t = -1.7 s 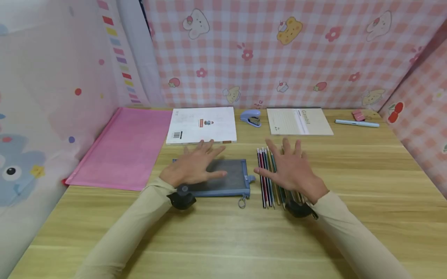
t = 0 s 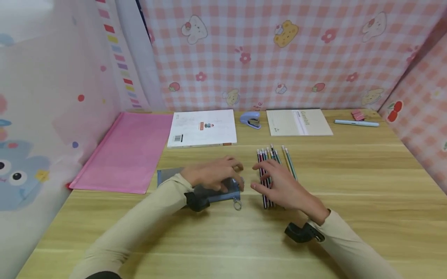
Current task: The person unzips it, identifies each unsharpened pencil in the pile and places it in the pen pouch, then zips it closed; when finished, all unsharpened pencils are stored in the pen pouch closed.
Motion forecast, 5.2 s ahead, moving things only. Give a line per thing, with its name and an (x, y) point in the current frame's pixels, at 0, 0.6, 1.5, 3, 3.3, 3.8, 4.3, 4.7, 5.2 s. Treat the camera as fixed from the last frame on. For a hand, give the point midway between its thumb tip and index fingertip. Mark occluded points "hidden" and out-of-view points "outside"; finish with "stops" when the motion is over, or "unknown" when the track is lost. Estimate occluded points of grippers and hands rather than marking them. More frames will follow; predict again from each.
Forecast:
blue mesh zipper pen pouch: (200, 186) (207, 203) (220, 198) (212, 168) (211, 168) (209, 166) (210, 176) (214, 179) (214, 173)
left hand: (234, 189) (236, 166) (232, 148) (197, 125) (197, 124) (192, 122) (206, 137) (211, 141) (209, 144)
right hand: (250, 175) (245, 179) (239, 164) (241, 183) (241, 184) (241, 187) (233, 189) (236, 186) (235, 179)

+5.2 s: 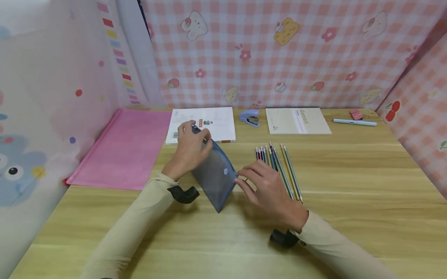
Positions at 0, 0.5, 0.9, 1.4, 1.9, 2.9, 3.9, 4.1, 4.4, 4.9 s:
blue mesh zipper pen pouch: (213, 170) (218, 164) (217, 161) (219, 164) (219, 165) (221, 166) (223, 168) stops
dark striped unsharpened pencil: (259, 167) (259, 167) (259, 167) (259, 167) (259, 167) (261, 177) (253, 146) (246, 145) (239, 152) hidden
left hand: (208, 141) (217, 152) (220, 155) (221, 148) (222, 149) (226, 150) stops
right hand: (234, 177) (237, 175) (231, 188) (251, 169) (256, 168) (253, 170) (245, 138) (239, 135) (232, 146) (233, 149)

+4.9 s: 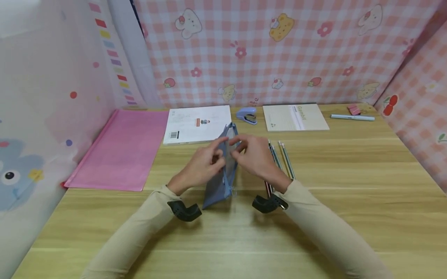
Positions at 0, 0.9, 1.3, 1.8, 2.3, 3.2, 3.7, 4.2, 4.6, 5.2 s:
dark striped unsharpened pencil: (265, 176) (265, 176) (266, 174) (262, 174) (259, 170) (242, 141) (232, 147) (229, 155) hidden hidden
right hand: (230, 147) (261, 173) (260, 174) (258, 175) (255, 174) (238, 143) (227, 150) (223, 162) (233, 151) (269, 165)

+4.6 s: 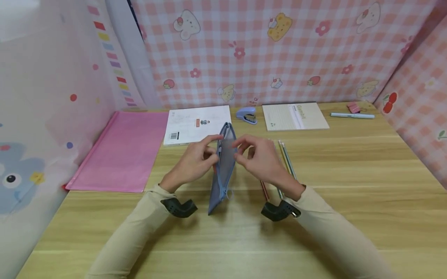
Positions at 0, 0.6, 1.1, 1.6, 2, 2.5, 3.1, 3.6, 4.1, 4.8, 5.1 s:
yellow unsharpened pencil: (276, 174) (276, 174) (276, 174) (276, 173) (274, 165) (272, 155) (266, 148) (256, 144) (241, 145) (234, 153) (234, 153)
teal sharpened pencil: (273, 175) (273, 175) (273, 175) (268, 174) (263, 176) stops
left hand: (220, 145) (222, 146) (223, 147) (224, 147) (223, 147) (224, 148) (225, 148) stops
right hand: (233, 151) (269, 165) (271, 171) (269, 172) (266, 171) (266, 155) (262, 148) (252, 145) (238, 145) (231, 156) (230, 160)

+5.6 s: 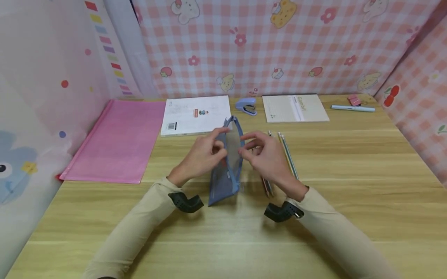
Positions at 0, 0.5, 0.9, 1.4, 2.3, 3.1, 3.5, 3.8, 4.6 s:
black unsharpened pencil: (281, 162) (281, 162) (281, 162) (277, 158) (267, 156) (244, 136) (237, 146) (236, 148) hidden
teal sharpened pencil: hidden (280, 166) (280, 166) (269, 167) (268, 171) stops
right hand: (238, 145) (278, 155) (279, 162) (273, 165) (264, 160) (239, 144) (232, 154) (232, 158) (259, 148)

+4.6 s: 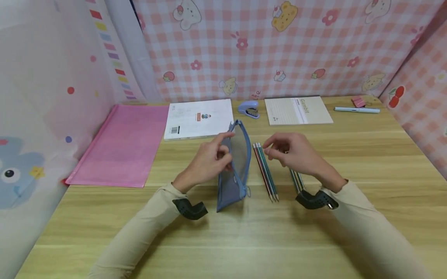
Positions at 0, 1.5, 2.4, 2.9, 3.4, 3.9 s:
yellow unsharpened pencil: hidden (289, 164) (274, 150) (246, 145) (242, 151) hidden
right hand: (262, 150) (282, 163) (267, 148) (242, 144) (238, 157) (246, 182)

